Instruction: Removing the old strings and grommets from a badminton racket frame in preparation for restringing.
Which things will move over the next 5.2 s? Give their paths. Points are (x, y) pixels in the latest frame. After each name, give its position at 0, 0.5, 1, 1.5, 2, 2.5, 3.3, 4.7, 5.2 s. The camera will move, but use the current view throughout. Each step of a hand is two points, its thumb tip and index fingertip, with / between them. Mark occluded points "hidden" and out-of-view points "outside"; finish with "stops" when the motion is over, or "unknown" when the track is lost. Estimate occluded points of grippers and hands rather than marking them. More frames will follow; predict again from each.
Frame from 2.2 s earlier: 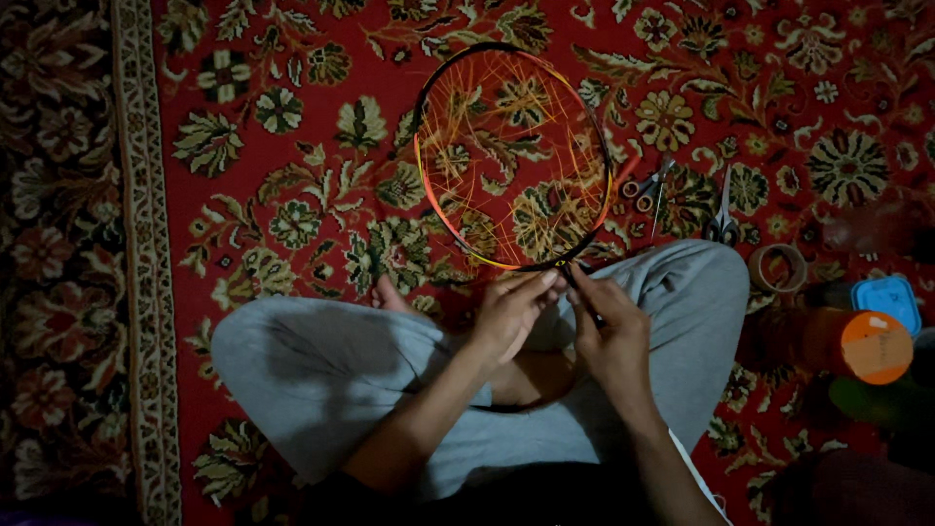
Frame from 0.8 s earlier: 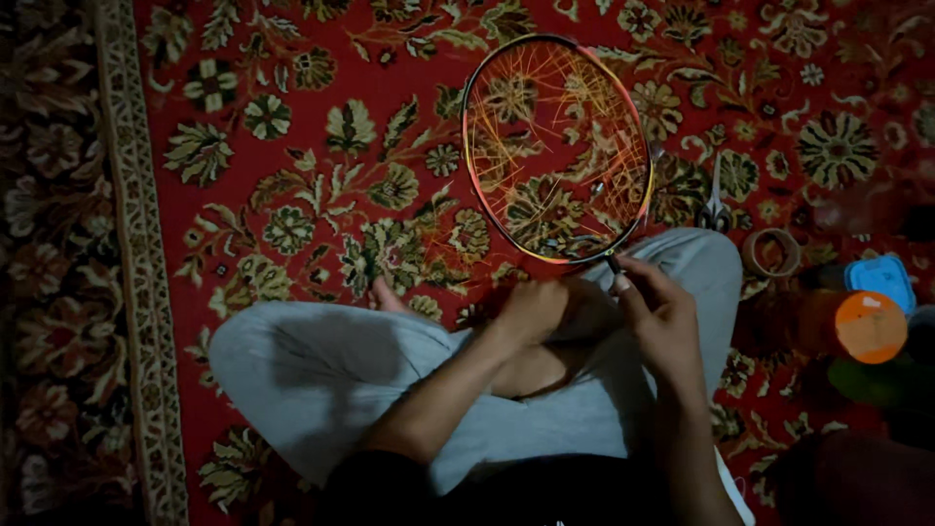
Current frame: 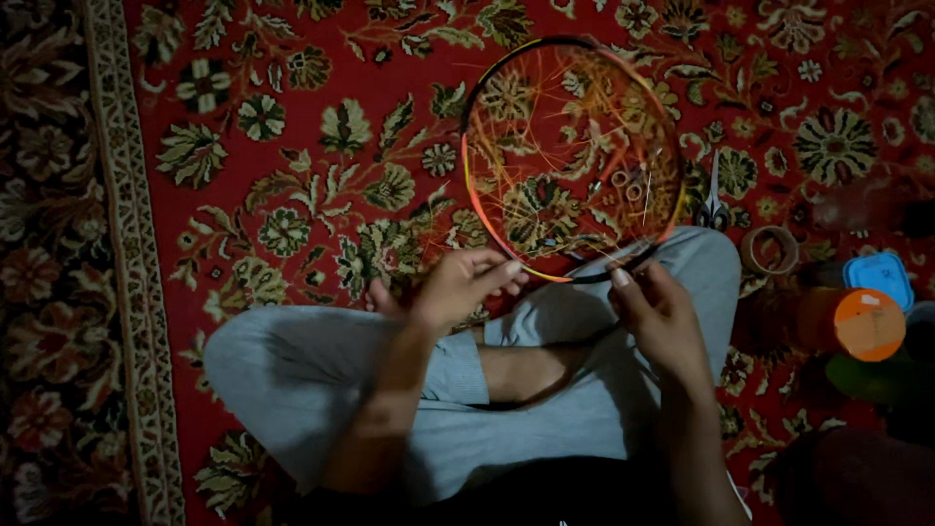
orange and black badminton racket: (571, 161) (591, 154) (585, 162) (582, 163) (572, 171) (573, 163) (576, 180) (585, 198) (592, 202)
bunch of cut orange strings: (573, 152) (589, 147) (581, 149) (577, 153) (565, 161) (568, 155) (573, 168) (570, 176) (580, 183)
left hand: (518, 264)/(519, 271) (513, 254)/(510, 249) (489, 235)/(497, 237) (467, 236)/(479, 243) (462, 221)/(475, 220) (456, 227)/(467, 210) (377, 199)/(387, 193) (456, 232)/(469, 231) (415, 214)/(419, 209)
right hand: (617, 272)/(610, 273) (628, 270)/(619, 270) (621, 271)/(607, 273) (618, 276)/(608, 276) (614, 280)/(602, 280) (609, 279)/(598, 274) (617, 286)/(602, 288) (636, 298)/(624, 294) (642, 302)/(629, 295)

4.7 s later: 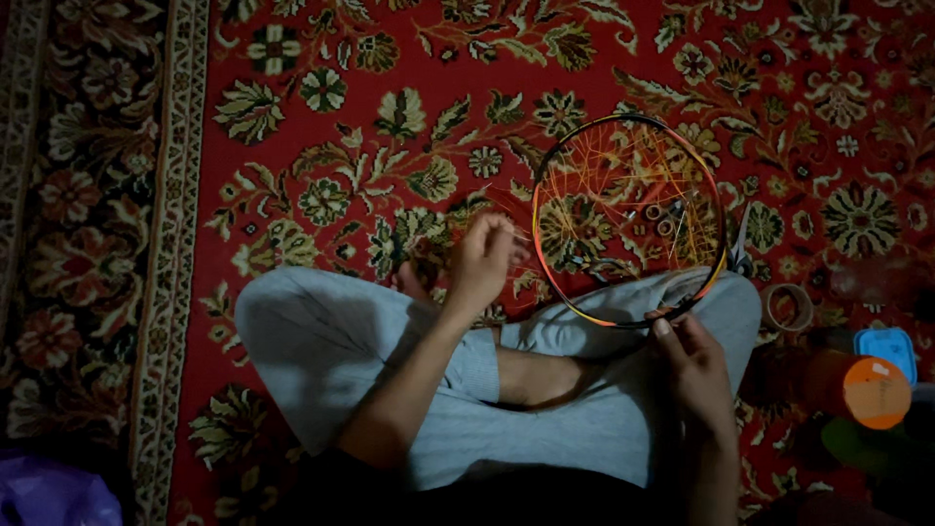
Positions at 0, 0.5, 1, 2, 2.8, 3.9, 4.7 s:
orange and black badminton racket: (628, 221) (636, 226) (623, 242) (617, 252) (605, 260) (601, 271) (582, 276)
bunch of cut orange strings: (622, 196) (632, 204) (620, 214) (612, 226) (600, 231) (597, 240) (579, 244)
left hand: (504, 229)/(515, 230) (470, 204)/(471, 201) (512, 225)/(520, 218) (509, 227)/(514, 228) (502, 222)/(504, 218) (532, 223)/(539, 206) (523, 222)/(527, 209)
right hand: (662, 325)/(650, 320) (668, 329)/(655, 322) (665, 334)/(653, 329) (662, 345)/(650, 332) (655, 346)/(641, 338) (654, 355)/(640, 344) (642, 352)/(629, 342)

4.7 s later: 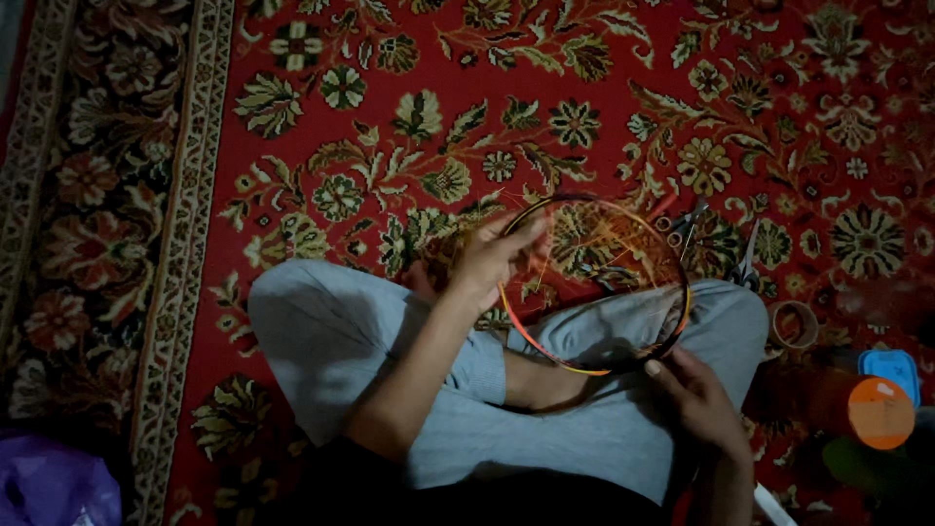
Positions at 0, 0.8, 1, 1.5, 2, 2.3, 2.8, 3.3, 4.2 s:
left hand: (538, 228)/(542, 216) (539, 228)/(536, 234) (540, 231)/(530, 203) (536, 226)/(536, 203) (516, 223)/(521, 216) (519, 219)/(525, 208) (520, 208)/(525, 200) (528, 212)/(527, 220) (423, 167)/(428, 168)

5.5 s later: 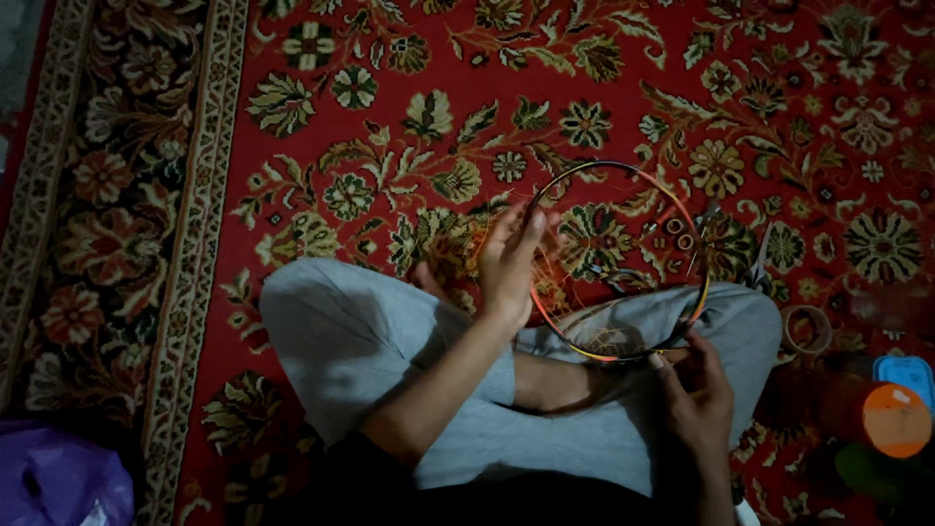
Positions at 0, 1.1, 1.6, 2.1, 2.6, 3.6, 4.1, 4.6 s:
orange and black badminton racket: (615, 262) (655, 256) (650, 251) (646, 251) (661, 244) (661, 245) (639, 252) (653, 237)
bunch of cut orange strings: (475, 248) hidden (516, 254) stops
left hand: (536, 219)/(526, 198) (518, 217)/(516, 193) (538, 226)/(549, 223) (542, 237)/(542, 241) (562, 244)/(564, 242) (548, 242)/(553, 246) (485, 177)/(499, 219) (524, 211)/(521, 201)
right hand: (658, 358)/(681, 326) (682, 359)/(703, 340) (676, 356)/(694, 337) (673, 357)/(689, 330) (679, 351)/(697, 337) (674, 356)/(686, 340) (660, 357)/(677, 350) (669, 346)/(678, 339)

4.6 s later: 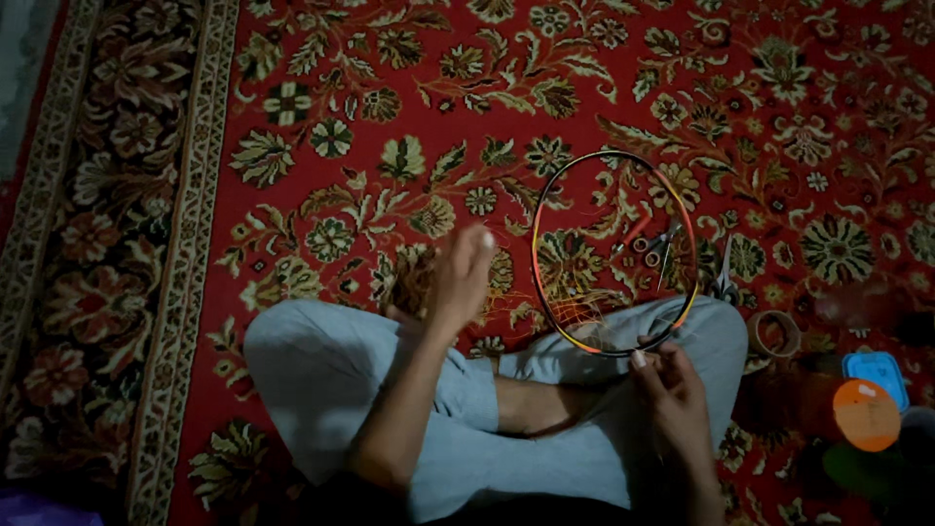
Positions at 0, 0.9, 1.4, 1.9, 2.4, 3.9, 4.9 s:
orange and black badminton racket: (614, 254) (625, 244) (633, 242) (638, 238) (639, 231) (588, 224) (606, 220)
left hand: (488, 238)/(488, 229) (518, 264)/(526, 271) (535, 281)/(540, 283) (546, 293)/(552, 299) (566, 302)/(566, 313) (476, 230)/(476, 270) (485, 227)/(457, 207)
right hand: (639, 356)/(647, 348) (637, 350)/(642, 341) (643, 347)/(651, 342) (649, 343)/(661, 349) (647, 336)/(655, 330) (611, 330)/(624, 330) (626, 322)/(638, 323)

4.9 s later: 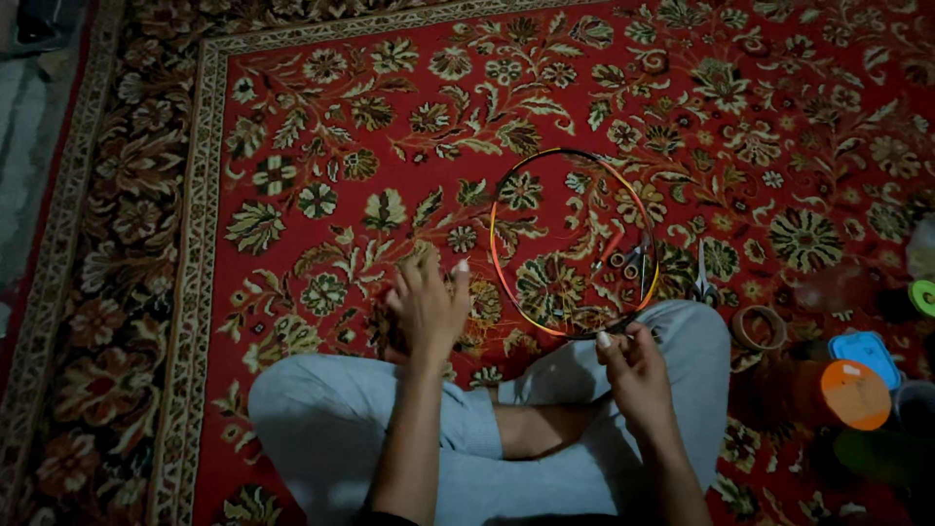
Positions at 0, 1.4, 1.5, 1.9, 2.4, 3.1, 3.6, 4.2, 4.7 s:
orange and black badminton racket: (573, 244) (560, 264) (533, 275) (551, 249) (530, 252) (511, 249) (516, 248) (535, 238) (577, 218)
left hand: (462, 265)/(435, 250) (499, 295)/(509, 294) (511, 296)/(513, 308) (524, 362)/(509, 280) (543, 325)/(553, 328) (545, 319)/(540, 332) (537, 309)/(549, 315) (560, 333)/(570, 344) (497, 327)/(500, 337)
right hand: (606, 336)/(618, 336) (601, 349)/(625, 333) (581, 358)/(587, 364) (598, 338)/(584, 320) (591, 360)/(581, 360) (572, 364)/(568, 361) (578, 366)/(570, 352) (590, 360)/(583, 348) (616, 345)/(611, 333)

